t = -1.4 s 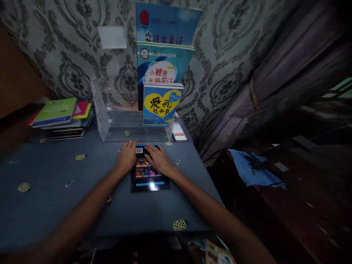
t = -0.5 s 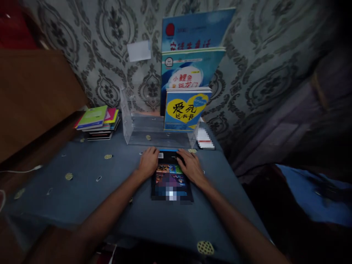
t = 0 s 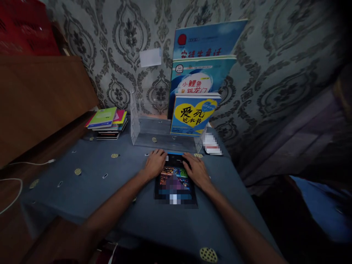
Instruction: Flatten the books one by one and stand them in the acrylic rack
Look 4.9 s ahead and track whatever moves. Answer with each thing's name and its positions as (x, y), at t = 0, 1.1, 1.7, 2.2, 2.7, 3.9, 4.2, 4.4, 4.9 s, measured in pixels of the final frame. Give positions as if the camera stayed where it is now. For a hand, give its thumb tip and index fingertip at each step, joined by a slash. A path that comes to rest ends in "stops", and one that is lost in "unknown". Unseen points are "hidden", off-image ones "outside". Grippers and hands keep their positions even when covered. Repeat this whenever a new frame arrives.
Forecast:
left hand: (164, 158)/(167, 155) (177, 159)/(185, 156) (179, 160)/(186, 156) (182, 161)/(187, 157) (185, 165)/(190, 160) (184, 164)/(189, 159) (184, 164)/(189, 159) (184, 164)/(190, 159) (184, 165)/(189, 162)
right hand: (184, 161)/(179, 156) (191, 160)/(182, 151) (192, 165)/(182, 154) (194, 173)/(182, 163) (198, 185)/(183, 173) (204, 213)/(186, 199) (196, 220)/(187, 207) (196, 215)/(186, 205) (196, 210)/(186, 202)

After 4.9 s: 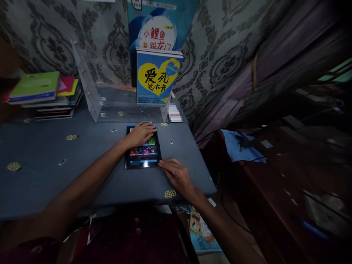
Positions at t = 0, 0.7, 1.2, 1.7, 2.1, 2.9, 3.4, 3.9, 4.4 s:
left hand: (152, 134)/(157, 132) (155, 144)/(161, 143) (154, 163)/(164, 160) (153, 170)/(164, 168) (150, 177)/(160, 168) (126, 183)/(135, 171) (123, 186)/(131, 176) (124, 182)/(133, 173) (126, 182)/(135, 172)
right hand: (163, 167)/(154, 164) (162, 167)/(154, 164) (163, 167)/(155, 165) (163, 167)/(158, 156) (165, 169)/(154, 161) (163, 169)/(156, 165) (116, 193)/(114, 169) (134, 191)/(133, 165) (151, 183)/(149, 163)

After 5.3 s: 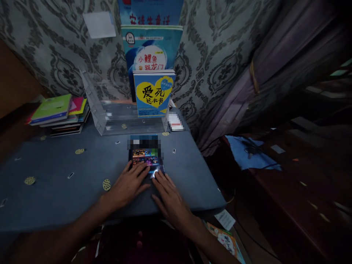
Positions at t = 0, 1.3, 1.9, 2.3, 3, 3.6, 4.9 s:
small book with blue Earth cover and black back: (146, 157) (147, 178) (149, 186) (148, 147) (147, 152) stops
left hand: (148, 182)/(151, 168) (145, 159)/(149, 153) (144, 158)/(148, 164) (124, 140)/(141, 145) (134, 149)/(132, 141) (134, 147)/(136, 142) (137, 142)/(142, 138)
right hand: (154, 194)/(149, 179) (162, 209)/(148, 196) (159, 191)/(150, 182) (154, 152)/(153, 151) (155, 151)/(157, 148) (157, 153)/(160, 150) (146, 150)/(147, 142)

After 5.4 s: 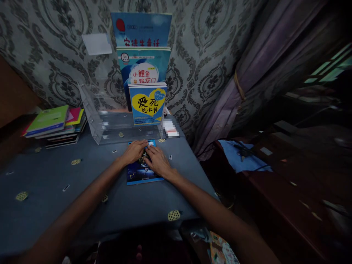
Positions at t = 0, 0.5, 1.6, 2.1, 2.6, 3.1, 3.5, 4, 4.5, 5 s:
left hand: (143, 148)/(150, 145) (144, 147)/(151, 137) (143, 147)/(150, 137) (144, 147)/(153, 143) (151, 146)/(155, 141) (151, 147)/(157, 144) (150, 148)/(156, 144) (150, 148)/(156, 144) (151, 152)/(158, 148) (152, 162)/(160, 159)
right hand: (144, 157)/(143, 149) (145, 154)/(145, 146) (145, 153)/(148, 141) (148, 153)/(149, 143) (149, 160)/(149, 148) (149, 160)/(150, 148) (150, 163)/(150, 151) (155, 182)/(153, 164) (158, 181)/(152, 167) (158, 180)/(153, 168)

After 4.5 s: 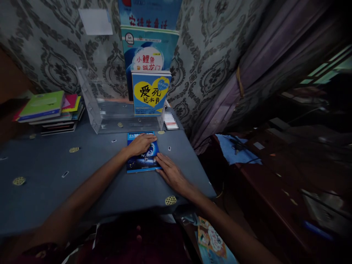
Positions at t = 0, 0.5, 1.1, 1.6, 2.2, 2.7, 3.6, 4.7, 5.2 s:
small book with blue Earth cover and black back: (143, 152) (143, 152) (143, 152) (143, 152) (133, 155) (130, 160) stops
left hand: (150, 143)/(157, 140) (151, 152)/(160, 150) (151, 166)/(163, 164) (152, 166)/(163, 167) (156, 159)/(159, 153) (151, 154)/(154, 147) (151, 166)/(159, 163) (142, 195)/(152, 187) (143, 195)/(154, 185)
right hand: (156, 170)/(152, 157) (156, 169)/(152, 158) (156, 169)/(158, 163) (158, 169)/(157, 162) (159, 159)/(158, 153) (158, 152)/(154, 150) (160, 153)/(154, 150) (147, 205)/(141, 178) (149, 176)/(143, 160)

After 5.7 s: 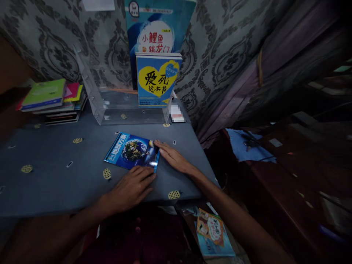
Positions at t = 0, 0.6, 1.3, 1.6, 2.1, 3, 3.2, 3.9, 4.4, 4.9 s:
left hand: (151, 187)/(158, 176) (163, 169)/(165, 152) (143, 152)/(144, 140) (131, 145)/(130, 135) (130, 145)/(130, 136) (131, 145)/(130, 135) (131, 145)/(130, 135) (128, 145)/(129, 136) (110, 172)/(115, 158) (109, 175)/(114, 161)
right hand: (158, 151)/(151, 142) (161, 149)/(153, 140) (159, 152)/(152, 141) (156, 156)/(151, 143) (127, 159)/(128, 143) (147, 166)/(149, 146) (149, 178)/(146, 156) (150, 196)/(144, 173) (149, 197)/(145, 173) (118, 184)/(115, 166)

